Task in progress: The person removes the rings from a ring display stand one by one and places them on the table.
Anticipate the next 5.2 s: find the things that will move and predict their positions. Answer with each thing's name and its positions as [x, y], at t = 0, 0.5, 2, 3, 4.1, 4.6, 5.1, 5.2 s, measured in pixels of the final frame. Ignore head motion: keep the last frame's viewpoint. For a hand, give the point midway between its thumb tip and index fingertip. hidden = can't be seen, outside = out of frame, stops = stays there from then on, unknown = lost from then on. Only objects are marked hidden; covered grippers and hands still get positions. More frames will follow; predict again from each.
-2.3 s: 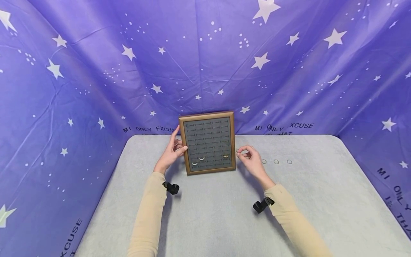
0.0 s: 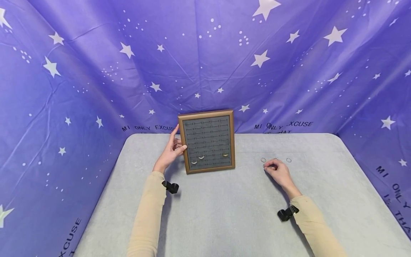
shiny silver ring: [201, 157] [201, 157] [201, 157] [201, 157] [201, 159] [205, 161] [209, 160] [211, 158]
right hand: [270, 168] [269, 168] [233, 164] [205, 160] [205, 161] [208, 163] [213, 161] [215, 161]

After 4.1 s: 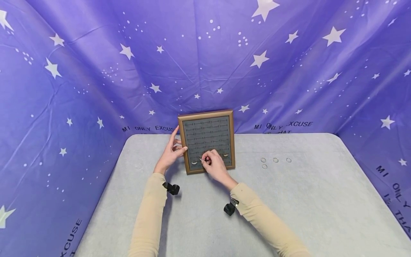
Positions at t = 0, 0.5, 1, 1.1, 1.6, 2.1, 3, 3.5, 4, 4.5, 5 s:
shiny silver ring: [201, 159] [205, 161] [209, 160] [211, 159] [221, 153] [230, 154] [249, 160] [259, 163] [268, 165] [276, 167] [277, 167]
right hand: [205, 162] [208, 163] [213, 162] [215, 161] [225, 155] [234, 156] [253, 163] [263, 166] [273, 167] [281, 167] [283, 167]

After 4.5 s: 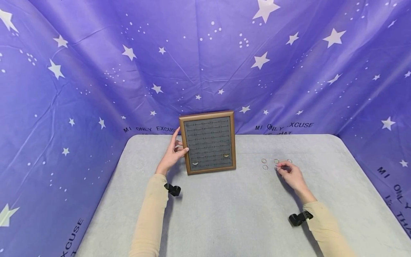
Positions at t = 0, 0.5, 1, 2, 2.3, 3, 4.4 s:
right hand: [282, 168] [284, 168] [284, 169] [274, 163] [262, 165] [246, 161] [230, 160]

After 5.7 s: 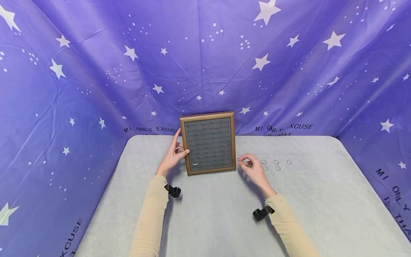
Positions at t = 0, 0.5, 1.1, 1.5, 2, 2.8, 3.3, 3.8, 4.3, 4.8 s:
gold ring: [238, 159] [250, 161] [265, 162] [276, 162] [285, 163] [291, 169] stops
right hand: [242, 163] [253, 164] [269, 165] [280, 165] [289, 166] [296, 170] [296, 170] [295, 168] [283, 166] [268, 168]

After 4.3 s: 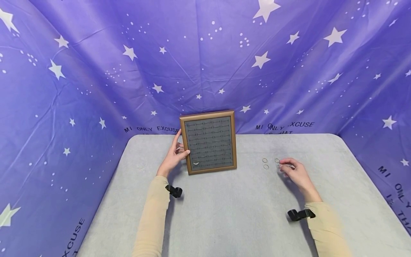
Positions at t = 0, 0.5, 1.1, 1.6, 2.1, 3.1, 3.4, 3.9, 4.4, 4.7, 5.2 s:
pale metal ring: [196, 163] [196, 163] [196, 163] [196, 163] [196, 163] [196, 163] [196, 163] [196, 165] [200, 169] [204, 170] [214, 170]
right hand: [284, 165] [269, 167] [247, 168] [231, 173] [217, 172] [199, 168] [198, 168] [199, 168] [204, 172] [208, 173] [218, 174]

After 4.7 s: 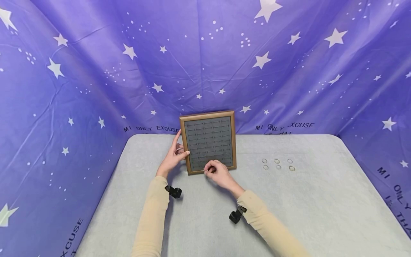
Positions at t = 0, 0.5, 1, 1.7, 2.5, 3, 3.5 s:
pale metal ring: [204, 170] [214, 170] [227, 169] [244, 169] [260, 173] [267, 175] [267, 175]
right hand: [208, 173] [218, 174] [232, 173] [249, 173] [265, 176] [273, 176] [273, 175]

